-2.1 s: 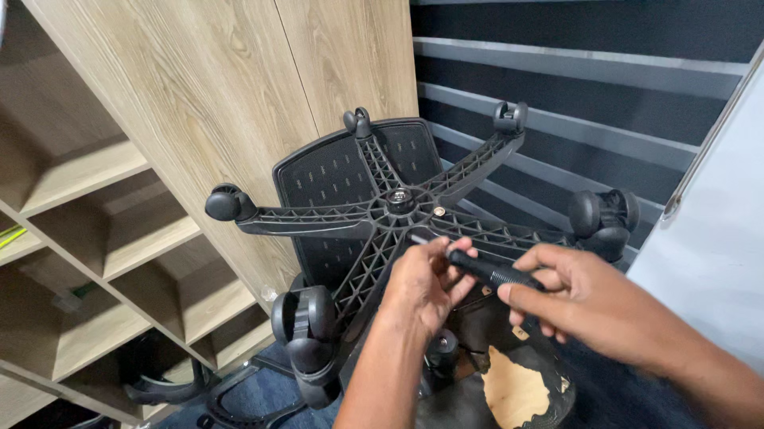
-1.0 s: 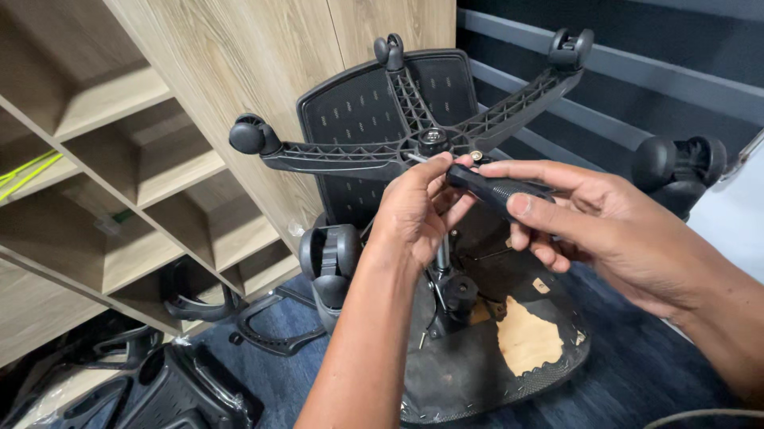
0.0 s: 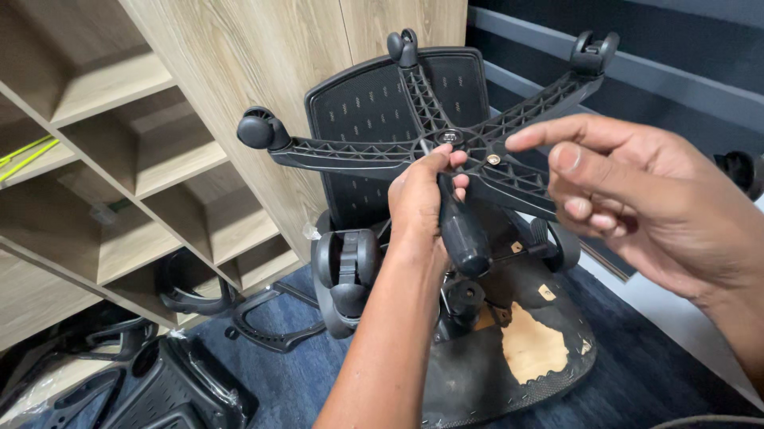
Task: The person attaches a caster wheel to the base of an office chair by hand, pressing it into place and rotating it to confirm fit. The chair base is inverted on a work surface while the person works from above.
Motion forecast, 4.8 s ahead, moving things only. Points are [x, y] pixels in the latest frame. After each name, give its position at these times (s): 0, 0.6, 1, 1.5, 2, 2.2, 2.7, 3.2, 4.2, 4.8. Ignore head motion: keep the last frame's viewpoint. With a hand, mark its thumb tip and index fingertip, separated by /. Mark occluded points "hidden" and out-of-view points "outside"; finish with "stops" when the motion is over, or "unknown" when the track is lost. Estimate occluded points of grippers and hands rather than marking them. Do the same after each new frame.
left hand: [445, 151]/[455, 145] [436, 159]/[448, 150] stops
right hand: [563, 154]/[519, 147] [588, 132]/[535, 134] [603, 140]/[521, 140] [706, 95]/[512, 106] unknown

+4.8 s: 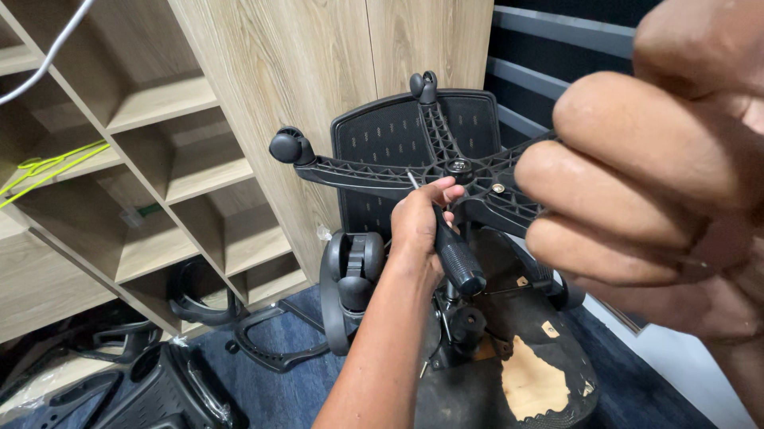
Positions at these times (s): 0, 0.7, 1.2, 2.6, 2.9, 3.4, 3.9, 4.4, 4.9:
right hand: [739, 73]/outside [711, 67]/[709, 23] [702, 107]/[708, 50] [665, 185]/[654, 125] [647, 184]/[637, 101] [641, 196]/[634, 84] [575, 233]/[606, 133] [622, 244]/[608, 180] [616, 234]/[578, 192]

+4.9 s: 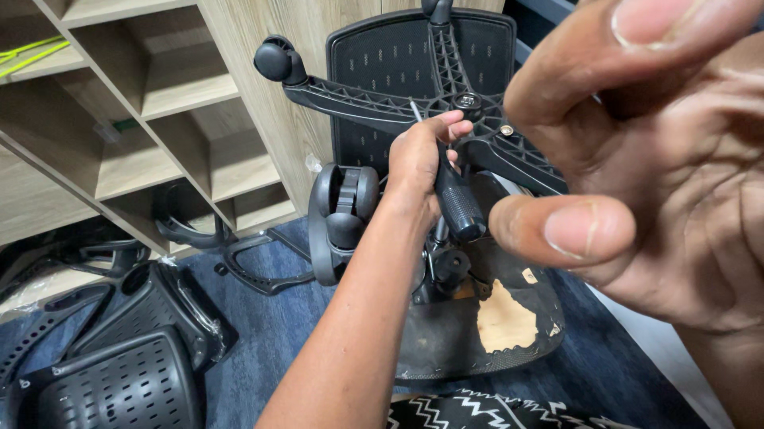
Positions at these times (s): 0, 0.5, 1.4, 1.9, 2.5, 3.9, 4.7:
black-handled screwdriver: [449, 179] [449, 178] [449, 166] [454, 151] [502, 130] [542, 55] [519, 48]
left hand: [448, 120]/[459, 112] [448, 121]/[459, 113] [455, 103]/[461, 104] [430, 91]/[459, 86] [477, 91]/[480, 99] [499, 116]/[501, 86] [495, 97]/[490, 83]
right hand: [711, 151]/[663, 94] [678, 152]/[652, 113] outside [498, 136]/[477, 130] [527, 154]/[525, 126] [574, 44]/outside [530, 26]/outside

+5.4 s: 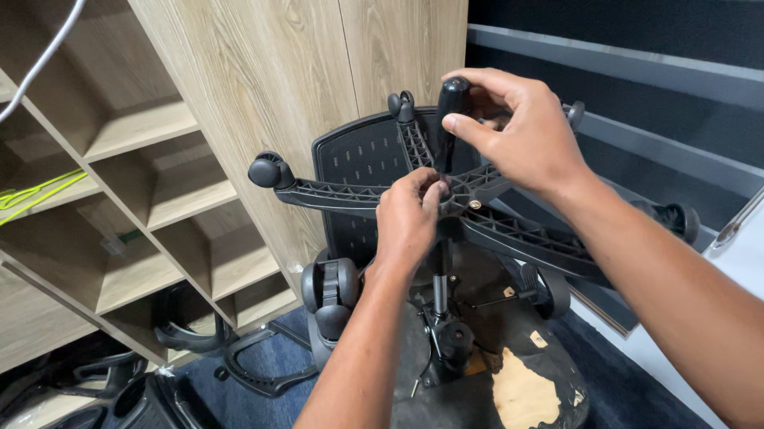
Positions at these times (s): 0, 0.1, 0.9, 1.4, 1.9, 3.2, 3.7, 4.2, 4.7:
black-handled screwdriver: [446, 137] [445, 135] [419, 153] [424, 157] [429, 153] [427, 155] stops
left hand: [438, 184]/[438, 176] [436, 184]/[437, 179] [429, 187]/[412, 166] [436, 181]/[427, 164] [432, 181]/[429, 165] [443, 125]/[410, 115] [430, 127]/[431, 109] [424, 123]/[438, 101] [441, 125]/[418, 111]
right hand: [450, 125]/[446, 84] [448, 126]/[443, 86] [420, 132]/[426, 112] [425, 136]/[425, 121] [429, 133]/[423, 107] [429, 178]/[416, 173] [434, 179]/[422, 173] [432, 182]/[415, 178] [429, 185]/[416, 181]

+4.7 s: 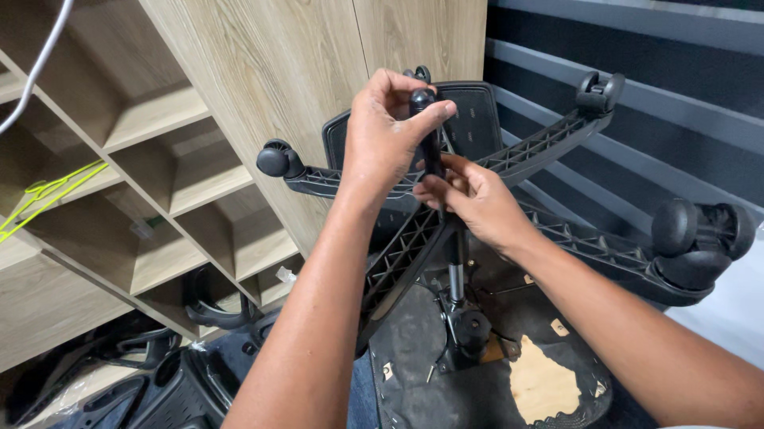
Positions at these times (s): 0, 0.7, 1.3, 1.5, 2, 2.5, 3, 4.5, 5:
black-handled screwdriver: [431, 145] [429, 151] [429, 158] [429, 148] [432, 141] [427, 118] [433, 114] [424, 141] [422, 140]
black five-leg chair base with casters: [449, 186] [448, 186] [446, 192] [445, 190] [425, 189] [428, 184] [435, 181] [443, 180] [444, 180]
left hand: [448, 109]/[423, 94] [448, 114]/[420, 105] [434, 120]/[423, 95] [449, 126]/[410, 117] [426, 111]/[415, 85] [432, 117]/[394, 106] [433, 110]/[421, 94] [438, 102]/[426, 86] [441, 102]/[401, 100]
right hand: [436, 176]/[423, 170] [428, 182]/[437, 159] [444, 171]/[431, 164] [427, 182]/[427, 171] [438, 161]/[419, 162] [435, 171]/[438, 150] [444, 161]/[428, 157] [423, 170]/[424, 154] [420, 176]/[421, 159]

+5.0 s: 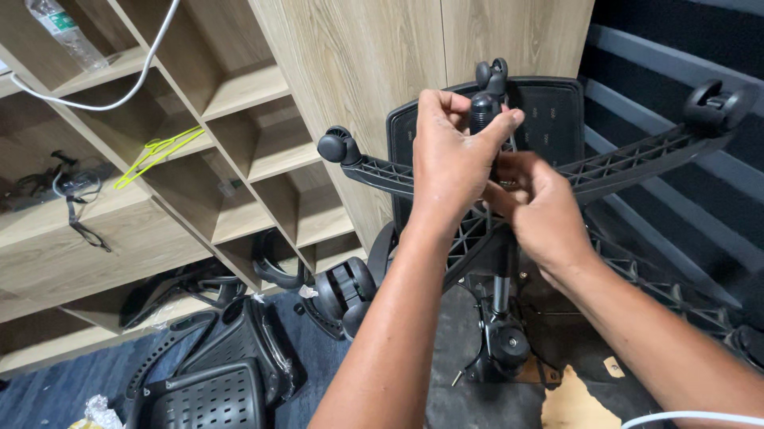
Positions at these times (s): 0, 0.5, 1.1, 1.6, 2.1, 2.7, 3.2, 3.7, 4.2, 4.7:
black-handled screwdriver: [487, 149] [490, 153] [496, 145] [497, 137] [499, 142] [498, 148] [491, 151] [492, 155] [490, 157] [487, 169]
left hand: [515, 110]/[469, 104] [511, 110]/[486, 94] [508, 107]/[491, 96] [511, 107]/[511, 87] [510, 102]/[506, 85] [508, 119]/[505, 92] [513, 118]/[502, 97] [518, 133]/[504, 112] [493, 141]/[503, 106] [489, 146]/[496, 112]
right hand: [479, 188]/[484, 168] [498, 168]/[483, 165] [496, 162]/[488, 156] [502, 163]/[493, 161] [504, 171]/[497, 158] [497, 171]/[488, 162] [496, 176]/[492, 161] [487, 182]/[492, 168] [486, 181]/[493, 169] [504, 222]/[492, 168]

